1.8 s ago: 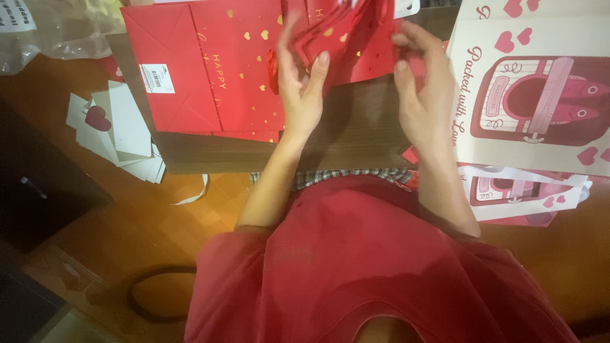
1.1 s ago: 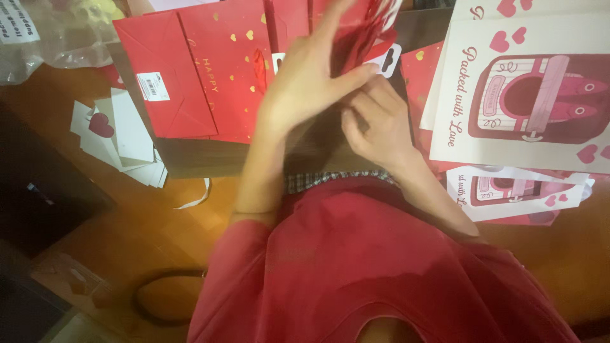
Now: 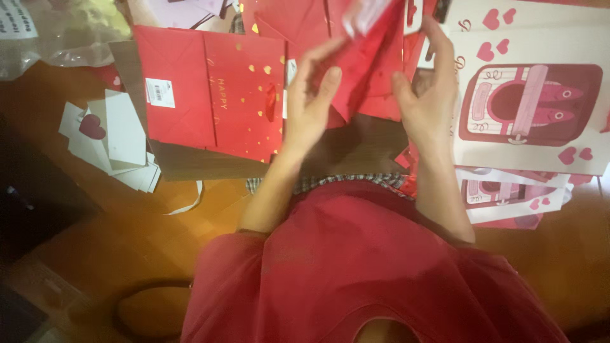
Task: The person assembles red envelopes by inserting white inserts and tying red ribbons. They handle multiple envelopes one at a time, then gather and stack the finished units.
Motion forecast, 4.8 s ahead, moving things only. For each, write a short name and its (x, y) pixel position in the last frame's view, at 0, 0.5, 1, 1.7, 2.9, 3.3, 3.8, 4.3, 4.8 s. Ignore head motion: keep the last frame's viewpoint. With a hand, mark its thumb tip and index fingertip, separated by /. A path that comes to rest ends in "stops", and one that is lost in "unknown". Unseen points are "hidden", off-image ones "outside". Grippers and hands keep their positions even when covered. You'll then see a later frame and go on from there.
stack of red gift bags: (370, 57) (378, 56) (385, 49) (541, 120) (554, 135) (463, 107) (416, 99) (397, 108) (406, 100)
left hand: (334, 70)/(335, 42) (344, 78)/(334, 39) (436, 157)/(439, 98) (554, 101)/(599, 7) (541, 129)/(599, 17) (396, 150)/(350, 5) (349, 122)/(335, 53) (354, 145)/(340, 71) (370, 203)/(341, 77)
right hand: (406, 80)/(430, 20) (417, 67)/(428, 23) (461, 107)/(473, 55) (571, 176)/outside (524, 186)/(567, 186) (453, 156)/(584, 125) (451, 153)/(505, 82) (425, 164)/(484, 71) (428, 163)/(588, 35)

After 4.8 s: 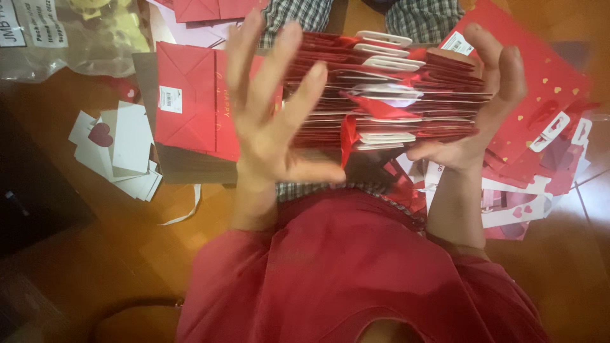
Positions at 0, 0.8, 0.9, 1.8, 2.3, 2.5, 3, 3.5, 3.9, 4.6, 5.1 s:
stack of red gift bags: (381, 93) (381, 95) (380, 94) (387, 115) (387, 129) (387, 130) (388, 126) (389, 119) (388, 115) (391, 95) (383, 104)
left hand: (351, 172)/(329, 65) (373, 168)/(368, 120) (377, 183)/(363, 116) (349, 193)/(349, 148) (341, 156)/(341, 130) (348, 160)/(354, 129) (305, 117)/(323, 92) (300, 130)/(330, 101) (339, 132)/(351, 111) (388, 190)/(393, 76) (350, 147)/(350, 100)
right hand: (404, 158)/(513, 50) (408, 156)/(511, 49) (409, 156)/(511, 50) (414, 165)/(513, 68) (412, 138)/(507, 85) (422, 123)/(513, 84) (425, 139)/(500, 74) (411, 141)/(494, 64) (421, 152)/(487, 60) (414, 145)/(479, 56) (406, 139)/(477, 74)

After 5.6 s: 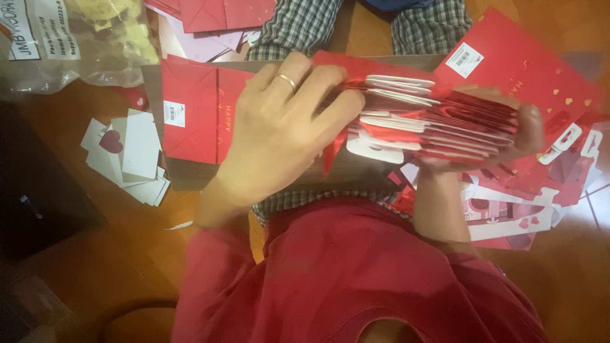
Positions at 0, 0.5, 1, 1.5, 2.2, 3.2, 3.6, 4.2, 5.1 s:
stack of red gift bags: (400, 112) (406, 79) (402, 93) (386, 90) (399, 79) (398, 78) (400, 76) (401, 78) (400, 98)
left hand: (334, 107)/(350, 91) (343, 92)/(374, 34) (356, 123)/(361, 54) (367, 140)/(304, 38) (346, 101)/(330, 81) (346, 97)/(330, 68) (344, 95)/(327, 67) (346, 99)/(334, 76) (345, 116)/(328, 89)
right hand: (410, 145)/(495, 94) (390, 158)/(495, 61) (401, 129)/(460, 20) (409, 120)/(451, 39) (392, 140)/(389, 130) (383, 132)/(391, 119) (372, 151)/(386, 132) (404, 125)/(396, 96) (388, 189)/(374, 129)

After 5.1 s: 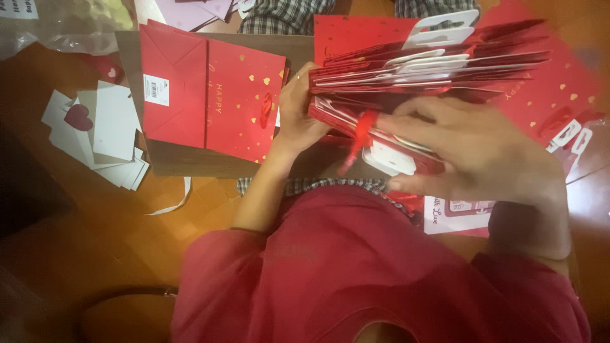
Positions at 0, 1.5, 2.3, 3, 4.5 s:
stack of red gift bags: (415, 91) (407, 107) (416, 100) (399, 106) (403, 120)
left hand: (350, 105)/(335, 75) (327, 118)/(351, 93) (330, 98)/(349, 74) (266, 108)/(334, 49) (384, 74)/(387, 33)
right hand: (396, 188)/(384, 123) (423, 145)/(418, 133) (450, 115)/(428, 112) (436, 115)/(434, 117) (426, 138)/(414, 128)

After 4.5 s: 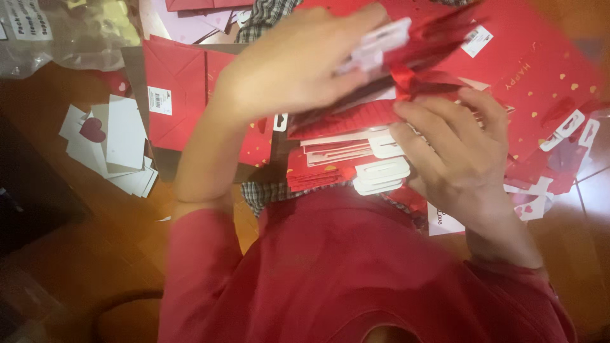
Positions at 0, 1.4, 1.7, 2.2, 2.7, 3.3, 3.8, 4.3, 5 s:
stack of red gift bags: (391, 119) (392, 131) (387, 132) (386, 135) (384, 140) (393, 156) (397, 143) stops
left hand: (369, 74)/(371, 34) (381, 109)/(375, 86) (357, 110)/(367, 94) (355, 102)/(372, 94) (339, 73)/(373, 41) (385, 125)/(395, 115) (341, 147)/(348, 96) (348, 146)/(356, 112) (354, 95)/(366, 90)
right hand: (415, 136)/(401, 126) (409, 170)/(401, 127) (419, 153)/(399, 126) (405, 152)/(398, 125) (409, 157)/(402, 154) (408, 165)/(406, 152) (401, 168)/(416, 145) (403, 155)/(408, 135) (408, 163)/(406, 148)

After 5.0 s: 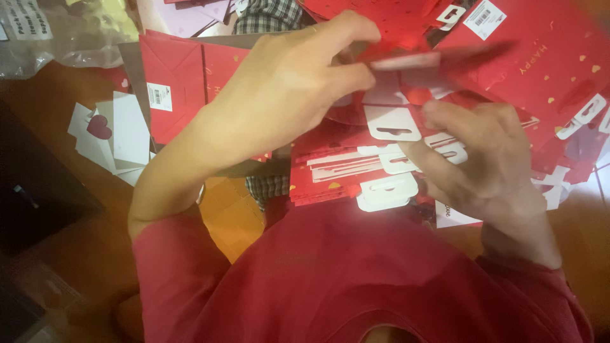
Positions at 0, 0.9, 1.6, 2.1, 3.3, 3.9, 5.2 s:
stack of red gift bags: (393, 133) (400, 128) (389, 123) (386, 120) (386, 82) (386, 90) (382, 101)
left hand: (345, 87)/(357, 81) (314, 108)/(329, 105) (336, 66)/(339, 50) (317, 88)/(345, 79) (339, 37)/(353, 16) (330, 42)/(363, 24) (331, 39)/(354, 28)
right hand: (409, 156)/(405, 141) (424, 141)/(422, 131) (424, 138)/(410, 123) (425, 127)/(432, 110) (426, 114)/(429, 78) (417, 117)/(427, 97) (413, 137)/(416, 113)

